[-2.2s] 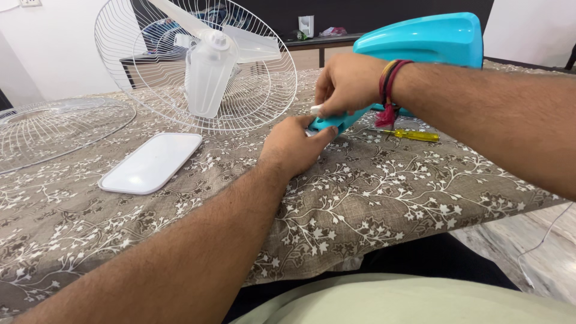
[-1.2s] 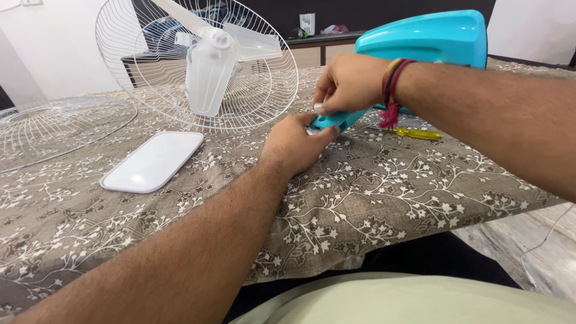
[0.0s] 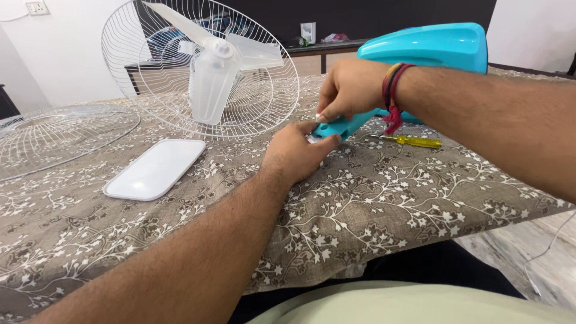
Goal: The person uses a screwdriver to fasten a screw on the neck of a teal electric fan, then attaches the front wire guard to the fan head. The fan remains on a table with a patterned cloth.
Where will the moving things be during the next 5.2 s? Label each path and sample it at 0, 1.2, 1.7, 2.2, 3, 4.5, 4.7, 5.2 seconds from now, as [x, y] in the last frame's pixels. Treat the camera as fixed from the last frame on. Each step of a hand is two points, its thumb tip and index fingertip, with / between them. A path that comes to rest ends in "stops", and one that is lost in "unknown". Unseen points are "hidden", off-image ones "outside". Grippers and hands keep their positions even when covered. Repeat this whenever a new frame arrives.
teal fan base with neck: [421, 56] [422, 61] [414, 74] [413, 79] [416, 79] [413, 77] [410, 77] [414, 80]
left hand: [338, 141]/[318, 130] [338, 145]/[319, 131] [336, 143]/[316, 127] [333, 144]/[319, 123] [334, 145]/[308, 120] [336, 144]/[317, 123] [335, 144]/[315, 123] [331, 143]/[308, 120]
right hand: [324, 119]/[322, 117] [335, 119]/[325, 122] [346, 112]/[337, 116] [328, 127]/[334, 105] [347, 121]/[342, 102] [334, 112]/[336, 111] [333, 121]/[333, 110] [324, 119]/[324, 114]

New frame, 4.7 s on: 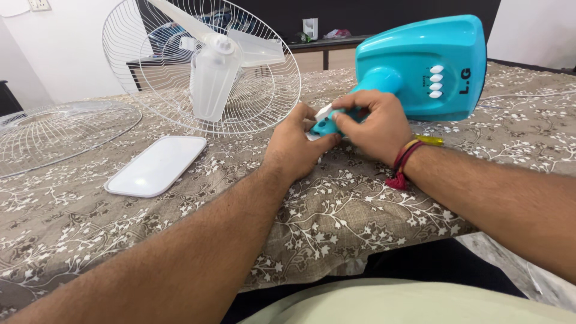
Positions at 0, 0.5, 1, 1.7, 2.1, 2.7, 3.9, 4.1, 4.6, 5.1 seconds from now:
teal fan base with neck: [412, 74] [416, 77] [414, 76] [416, 68] [415, 37] [415, 94] [419, 68] [407, 59] [437, 46] [412, 58]
left hand: [336, 141]/[316, 120] [332, 139]/[309, 117] [336, 141]/[323, 122] [340, 141]/[315, 119] [335, 141]/[308, 110] [336, 144]/[308, 112] [339, 154]/[310, 112] [342, 142]/[301, 103] [331, 129]/[308, 124] [311, 121]/[312, 117]
right hand: [334, 117]/[334, 107] [325, 115]/[325, 111] [335, 111]/[330, 103] [337, 107]/[322, 108] [314, 105]/[350, 107] [332, 117]/[316, 121] [366, 127]/[333, 105] [367, 120]/[332, 101] [379, 110]/[348, 108] [357, 134]/[335, 111]

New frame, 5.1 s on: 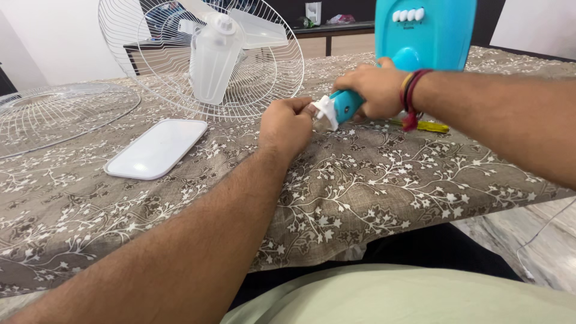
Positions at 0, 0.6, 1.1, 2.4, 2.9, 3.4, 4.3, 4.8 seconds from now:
teal fan base with neck: [419, 43] [438, 42] [455, 55] [462, 62] [464, 61] [462, 62] [479, 63] [484, 62]
white rectangular plastic lid: [157, 148] [157, 148] [157, 148] [93, 161] [124, 151] [96, 148] [116, 154] [116, 154]
left hand: [312, 108]/[313, 104] [327, 116]/[320, 102] [317, 118]/[314, 102] [181, 148]/[180, 137] [192, 127]/[191, 130] [186, 135]/[169, 137] [173, 101]/[177, 102] [186, 95]/[184, 97]
right hand: [359, 122]/[336, 99] [373, 118]/[357, 98] [351, 135]/[347, 95] [347, 135]/[347, 99] [344, 134]/[345, 97] [345, 134]/[345, 98] [350, 128]/[352, 95] [353, 124]/[357, 92]

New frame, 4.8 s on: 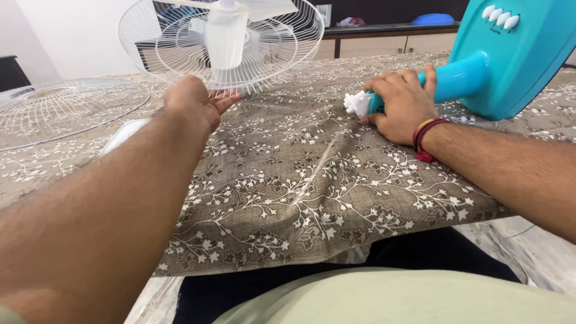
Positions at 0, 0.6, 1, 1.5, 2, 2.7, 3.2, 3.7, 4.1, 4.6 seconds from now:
teal fan base with neck: [497, 61] [499, 58] [499, 58] [497, 61] [491, 43] [520, 41] [515, 42] [502, 39] [508, 34] [509, 37]
white fan head with blades and rear guard: [227, 31] [270, 36] [258, 30] [265, 42] [257, 38] [273, 42] [272, 42] [269, 49] [299, 48] [272, 48]
left hand: [197, 89]/[194, 92] [172, 14]/[201, 38] [129, 3]/[173, 44] [142, 49]/[189, 66] [192, 20]/[218, 53] [201, 67]/[216, 79] [170, 64]/[166, 77] [162, 95]/[169, 87] [189, 65]/[200, 73] [192, 92]/[211, 95]
right hand: [361, 122]/[366, 90] [362, 119]/[366, 88] [362, 117]/[367, 87] [361, 119]/[366, 89] [390, 120]/[363, 81] [382, 69]/[380, 50] [379, 69]/[381, 51] [369, 56]/[371, 45] [371, 54]/[376, 37] [366, 64]/[358, 32]

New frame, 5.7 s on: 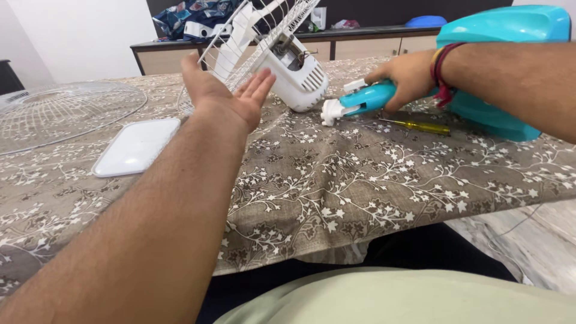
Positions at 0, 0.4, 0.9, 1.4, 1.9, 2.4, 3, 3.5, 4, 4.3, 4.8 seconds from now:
teal fan base with neck: [491, 76] [494, 86] [491, 80] [483, 81] [479, 80] [480, 82] [485, 83] [481, 82] [476, 83] stops
white fan head with blades and rear guard: [268, 52] [263, 48] [272, 37] [273, 39] [273, 38] [273, 40] [285, 37] [245, 32] [238, 36] [274, 33] [278, 37]
small white wing knob: [355, 86] [358, 48] [371, 14] [365, 17] [364, 18] [364, 22] [370, 25] [363, 26] [360, 23] [369, 13] [364, 21]
left hand: [187, 60]/[225, 94] [209, 46]/[236, 62] [246, 10]/[260, 37] [254, 10]/[264, 43] [250, 1]/[257, 44] [252, 1]/[262, 43] [272, 6]/[274, 43] outside/[236, 66] outside/[252, 58] outside/[251, 49] outside/[254, 48]
right hand: [387, 112]/[366, 84] [386, 86]/[375, 58] [390, 61]/[387, 28] [382, 64]/[378, 30] [382, 67]/[373, 32] [382, 70]/[371, 34] [385, 72]/[385, 41] [379, 74]/[377, 45] [374, 72]/[366, 37] [377, 65]/[374, 31] [375, 71]/[368, 36]

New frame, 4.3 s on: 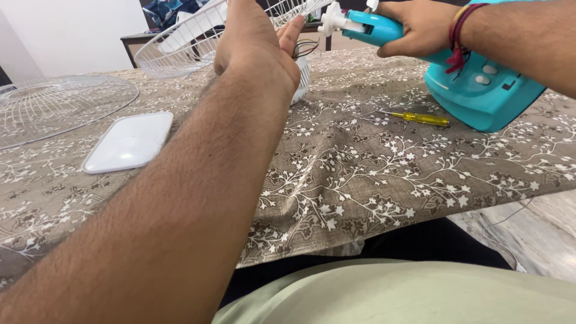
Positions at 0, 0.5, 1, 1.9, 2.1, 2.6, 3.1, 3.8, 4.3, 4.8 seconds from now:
teal fan base with neck: [481, 74] [479, 75] [482, 76] [471, 75] [467, 69] [473, 72] [472, 67] [479, 61] [476, 59] hidden
white fan head with blades and rear guard: [275, 22] [278, 27] [274, 25] [270, 39] [256, 43] [258, 42] [259, 41] [262, 44] [254, 45] [255, 48]
small white wing knob: [372, 4] [366, 11] [365, 14] [354, 13] [347, 7] hidden hidden [346, 14] [341, 13] hidden
left hand: outside/[251, 39] outside/[254, 39] outside/[262, 20] outside/[232, 52] outside/[217, 45] [245, 42]/[230, 67] [242, 52]/[228, 68] [218, 88]/[226, 88] [188, 104]/[207, 102] [197, 101]/[220, 104]
right hand: [379, 57]/[377, 22] [377, 63]/[371, 27] [379, 66]/[370, 29] [367, 59]/[364, 22] [362, 52]/[359, 17] [365, 48]/[362, 15] [368, 53]/[374, 22] [357, 64]/[335, 10] [357, 57]/[333, 3] unknown

